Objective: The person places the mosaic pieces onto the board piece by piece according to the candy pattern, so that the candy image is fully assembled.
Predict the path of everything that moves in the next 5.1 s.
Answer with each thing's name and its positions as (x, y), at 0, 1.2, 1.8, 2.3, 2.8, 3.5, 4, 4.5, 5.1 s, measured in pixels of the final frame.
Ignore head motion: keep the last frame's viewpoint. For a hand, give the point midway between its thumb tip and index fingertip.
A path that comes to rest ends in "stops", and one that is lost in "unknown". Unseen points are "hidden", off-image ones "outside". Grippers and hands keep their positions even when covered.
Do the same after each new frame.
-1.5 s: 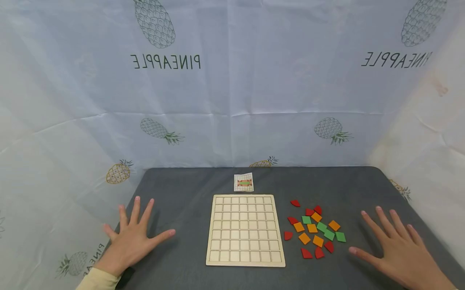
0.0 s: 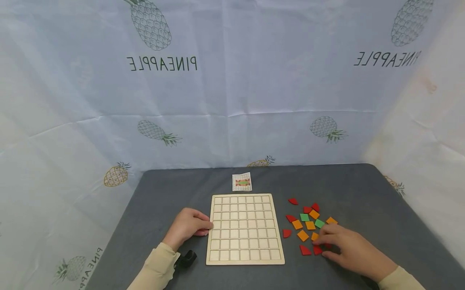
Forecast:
red quarter-circle tile: (318, 251) (275, 214) (270, 213) stops
right hand: (320, 258) (277, 219) (272, 216) (271, 218) (271, 219) (290, 212) (332, 223) (333, 225) (329, 221)

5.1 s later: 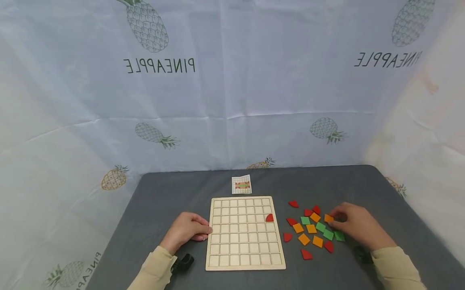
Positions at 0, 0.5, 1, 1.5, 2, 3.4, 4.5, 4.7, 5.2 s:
orange square tile: (328, 218) (285, 216) (272, 223) stops
right hand: (330, 225) (287, 222) (273, 229) (272, 231) (272, 231) (294, 234) (333, 252) (331, 252) (328, 246)

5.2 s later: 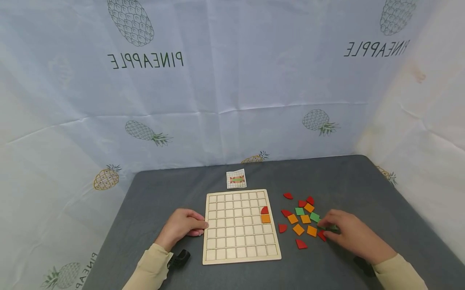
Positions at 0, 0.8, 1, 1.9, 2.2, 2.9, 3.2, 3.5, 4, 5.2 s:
red quarter-circle tile: (288, 196) (288, 196) (287, 196) (272, 220) (269, 226) stops
right hand: (323, 237) (291, 199) (290, 200) (275, 226) (272, 233) (270, 233) (270, 234) (270, 234) (272, 231) (313, 205)

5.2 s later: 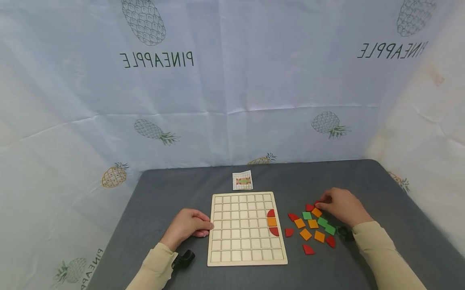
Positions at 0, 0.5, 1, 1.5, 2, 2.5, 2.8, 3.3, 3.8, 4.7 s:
red quarter-circle tile: (318, 204) (318, 201) (284, 199) (263, 209) (260, 211) stops
green square tile: (341, 230) (341, 230) (341, 230) (341, 230) (341, 230) (341, 230) (341, 230) (341, 230) (341, 230) (324, 220)
right hand: (321, 209) (319, 208) (284, 206) (264, 215) (260, 217) (260, 218) (260, 217) (289, 211) (340, 230) (325, 227)

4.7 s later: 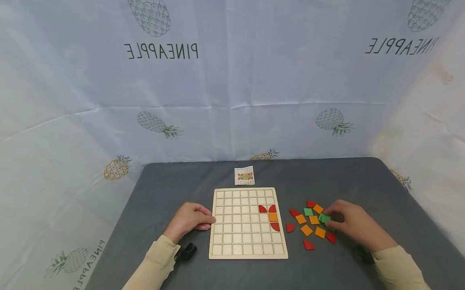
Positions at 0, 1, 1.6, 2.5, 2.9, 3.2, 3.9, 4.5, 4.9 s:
green square tile: (325, 217) (266, 215) stops
red quarter-circle tile: (331, 238) (331, 238) (331, 238) (331, 238) (331, 238) (331, 238) (332, 238) (329, 240) (322, 236)
right hand: (326, 225) (266, 221) (266, 221) (272, 217) (308, 215) (325, 221) (333, 246) (332, 247) (323, 243)

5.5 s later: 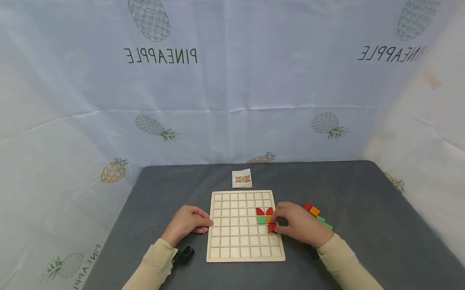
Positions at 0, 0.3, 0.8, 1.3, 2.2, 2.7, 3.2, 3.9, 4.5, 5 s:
red quarter-circle tile: (272, 228) (264, 227) stops
green square tile: (328, 226) (328, 226) (328, 226) (328, 226) (328, 227) (328, 227) (330, 223) (277, 211) (255, 218) (252, 219)
right hand: (273, 233) (264, 232) (263, 231) (264, 232) (320, 230) (332, 234) (333, 230) (278, 217) (256, 223) (254, 224)

